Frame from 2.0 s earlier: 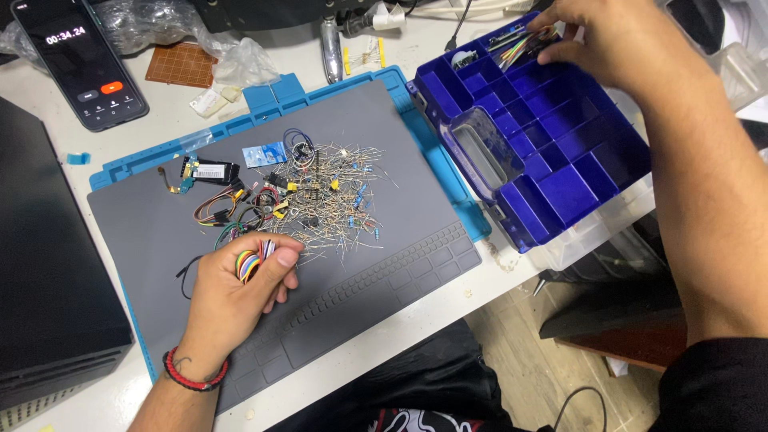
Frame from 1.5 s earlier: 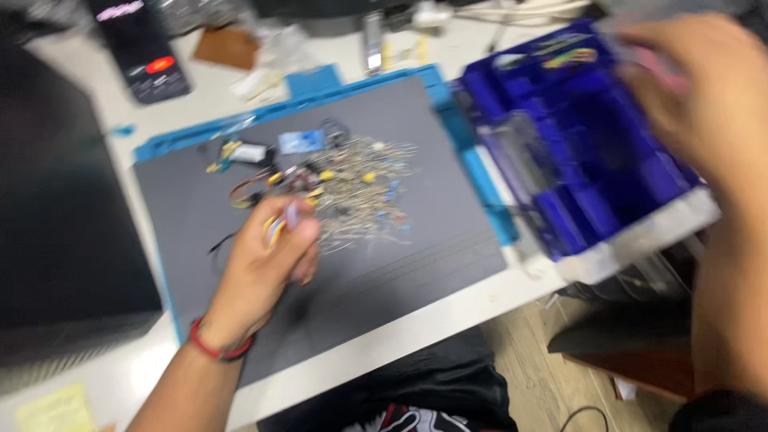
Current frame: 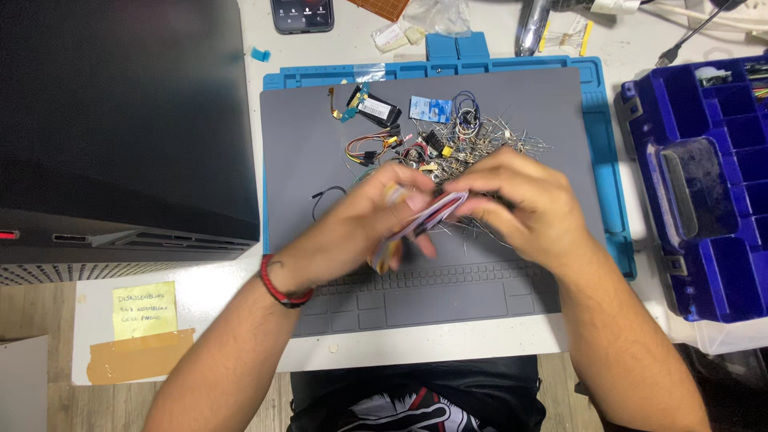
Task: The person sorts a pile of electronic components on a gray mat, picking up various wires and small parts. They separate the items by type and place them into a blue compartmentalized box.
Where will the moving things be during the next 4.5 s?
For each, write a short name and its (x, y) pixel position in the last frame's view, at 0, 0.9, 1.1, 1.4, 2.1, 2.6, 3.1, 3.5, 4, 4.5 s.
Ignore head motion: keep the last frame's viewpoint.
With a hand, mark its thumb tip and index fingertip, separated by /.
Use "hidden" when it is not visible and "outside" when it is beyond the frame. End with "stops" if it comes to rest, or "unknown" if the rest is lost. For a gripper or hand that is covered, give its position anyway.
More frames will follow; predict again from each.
red, white and black servo cable: (432, 215) (487, 126) (485, 135) (487, 140) (453, 183) (451, 185) (462, 166) (469, 154) (462, 174) (462, 177)
rainbow ribbon cable: (386, 252) (344, 165) (347, 164) (345, 160) (405, 190) (413, 187) (416, 187) (416, 188) (413, 187) (414, 199)
brown-red-yellow cable with black connectors: (368, 146) (368, 146) (377, 143) (375, 125) hidden hidden hidden hidden hidden hidden
left hand: (420, 197)/(427, 193) (361, 148)/(340, 150) (357, 152)/(346, 154) (353, 141)/(345, 149) (432, 187)/(427, 173) (434, 199)/(427, 172) (435, 202)/(427, 178) (436, 205)/(424, 176) (428, 194)/(419, 171) (446, 208)/(447, 192)
right hand: (457, 208)/(451, 186) (515, 140)/(529, 120) (507, 147)/(522, 127) (505, 150)/(521, 132) (444, 191)/(461, 172) (442, 199)/(467, 188) (450, 185)/(453, 183) (452, 184)/(450, 190) (452, 189)/(450, 205) (452, 196)/(458, 207)

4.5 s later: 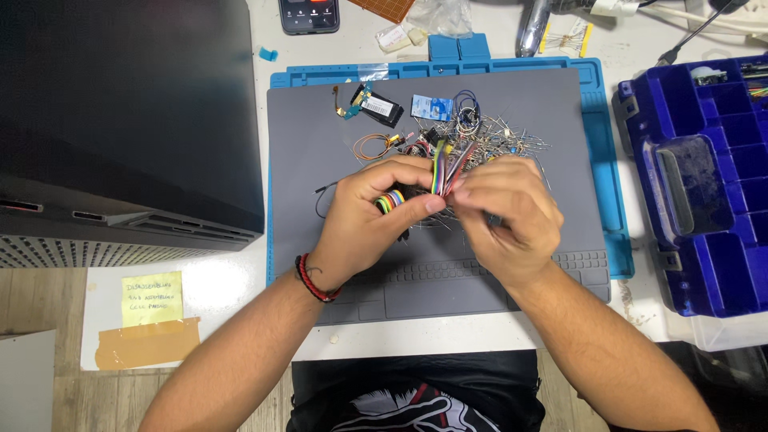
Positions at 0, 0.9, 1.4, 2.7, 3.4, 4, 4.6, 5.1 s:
red, white and black servo cable: (457, 168) (447, 202) (443, 190) (420, 186) outside outside outside outside
rainbow ribbon cable: (410, 190) (418, 192) (412, 190) (391, 209) (373, 195) (368, 191) (357, 187) (337, 177)
left hand: (442, 198)/(443, 183) (434, 196)/(433, 176) (430, 184)/(422, 171) (419, 208)/(424, 162) (418, 190)/(414, 168) (414, 180)/(410, 161) (400, 165)/(400, 161) (376, 144)/(372, 146)
right hand: (447, 187)/(453, 197) (449, 197)/(461, 179) (451, 194)/(452, 180) (440, 201)/(428, 185) outside outside outside (520, 402)/(493, 377)

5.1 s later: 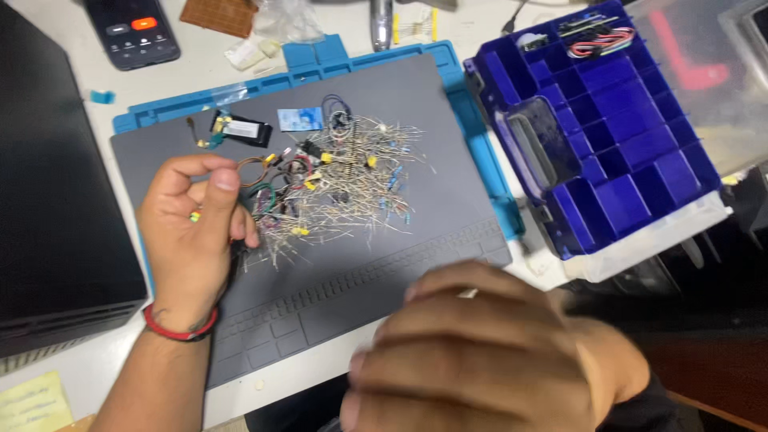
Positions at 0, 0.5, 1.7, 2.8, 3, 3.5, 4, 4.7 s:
rainbow ribbon cable: (196, 216) (207, 215) (420, 147) (338, 195) (340, 198) (346, 212) (496, 204) (599, 79)
resistor strip with yellow tape: (414, 26) (414, 26) (426, 23) (345, 161) stops
left hand: (230, 171)/(231, 172) (237, 179)/(236, 174) (397, 19)/(401, 16) (344, 214)/(339, 171) (345, 213)/(336, 180) (353, 220)/(358, 197) (379, 280)/(371, 237) (371, 258)/(361, 237)
right hand: (380, 415)/(358, 395) (394, 430)/(355, 406) (428, 166)/(426, 144) (354, 216)/(348, 154) (350, 213)/(343, 178) (362, 214)/(355, 187) (563, 201)/(525, 177) (636, 81)/(635, 35)

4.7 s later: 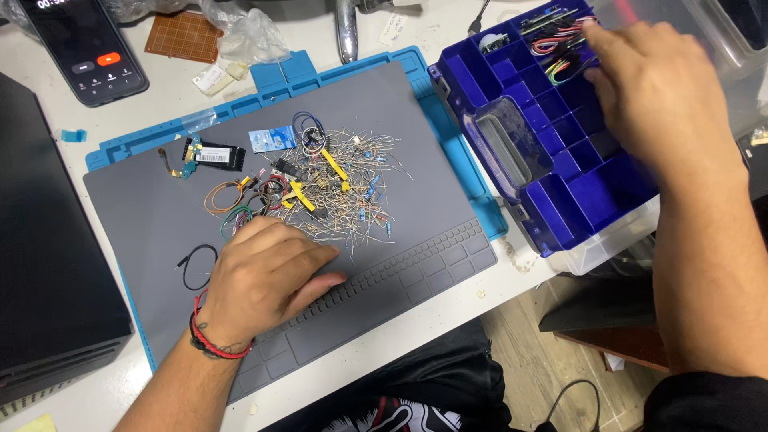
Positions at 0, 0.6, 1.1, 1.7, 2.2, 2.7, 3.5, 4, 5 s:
coiled orange jumper wire: (223, 198) (223, 198) (223, 198) (223, 198) (223, 198) (223, 198) (203, 198) (290, 219) (305, 207)
left hand: (345, 276)/(333, 256) (342, 278)/(328, 262) (341, 277)/(326, 265) (337, 273)/(320, 265) (133, 199)/(146, 189) (199, 202)/(201, 180) (216, 192)/(210, 196) (291, 228)/(266, 194) (242, 216)/(225, 216)
right hand: (595, 71)/(589, 25) (575, 35)/(571, 30) (573, 38)/(562, 30) (579, 48)/(555, 34) (555, 117)/(530, 129) (298, 208)/(270, 181) (303, 206)/(296, 192) (293, 221)/(289, 216) (312, 195)/(307, 186)

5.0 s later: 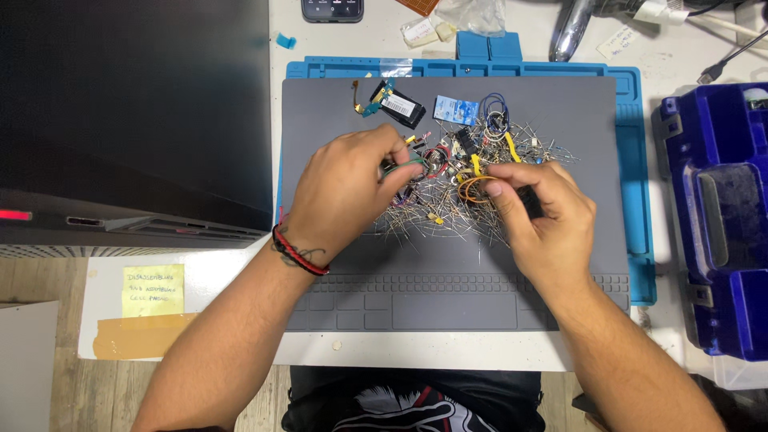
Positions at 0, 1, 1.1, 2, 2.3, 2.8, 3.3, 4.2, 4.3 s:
coiled orange jumper wire: (476, 190) (479, 199) (481, 200) (509, 172) (506, 173) (478, 194) (474, 198) (493, 186) (496, 185)
coiled green jumper wire: (408, 168) (474, 193) (478, 194) (510, 166) (508, 168) (477, 189) (476, 196) (493, 182) (496, 180)
coiled black jumper wire: (413, 167) (413, 167) (413, 167) (413, 167) (411, 164) (442, 172) (475, 186) (491, 188) (494, 187)
left hand: (412, 173)/(400, 167) (464, 212)/(472, 190) (462, 212)/(472, 192) (413, 171)/(395, 169) (413, 161)/(403, 168) (441, 169)/(437, 175) (464, 206)/(472, 189) (409, 156)/(402, 141) (424, 166)/(412, 144)
right hand: (490, 181)/(491, 171) (474, 196)/(484, 181) (475, 195)/(487, 178) (529, 162)/(538, 152) (527, 164)/(533, 153) (491, 183)/(497, 173) (485, 184)/(483, 180) (509, 173)/(520, 168) (513, 173)/(525, 168)

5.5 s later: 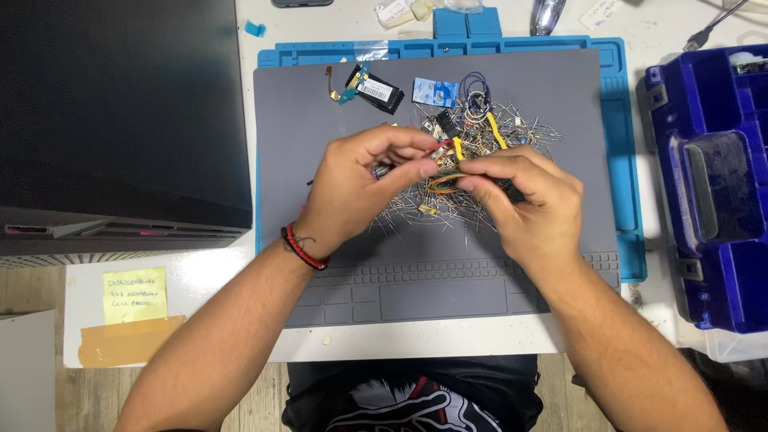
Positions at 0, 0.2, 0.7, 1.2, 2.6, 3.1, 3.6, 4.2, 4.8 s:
coiled orange jumper wire: (445, 185) (449, 187) (459, 186) (442, 218) (447, 184) (453, 167) (454, 166) (455, 167) (473, 179)
coiled green jumper wire: (446, 180) (454, 181) (461, 185) (445, 208) (447, 184) (453, 167) (454, 162) (455, 163) (475, 178)
coiled black jumper wire: (445, 182) (451, 184) (459, 185) (446, 205) (447, 184) (451, 167) (453, 166) (452, 168) (470, 179)
coiled red jumper wire: (432, 149) (446, 165) (456, 176) (444, 200) (448, 181) (451, 167) (458, 166) (450, 170) (470, 179)
left hand: (436, 168)/(437, 146) (441, 179)/(445, 160) (446, 196)/(447, 180) (437, 210)/(430, 183) (439, 186)/(445, 141) (444, 186)/(460, 143) (447, 186)/(463, 141) (444, 186)/(457, 139) (453, 204)/(475, 153)
right hand: (459, 174)/(464, 166) (453, 180)/(460, 167) (456, 184)/(461, 175) (455, 198)/(454, 188) (457, 173)/(460, 158) (452, 174)/(461, 152) (453, 180)/(469, 144) (456, 180)/(474, 130) (453, 191)/(466, 158)

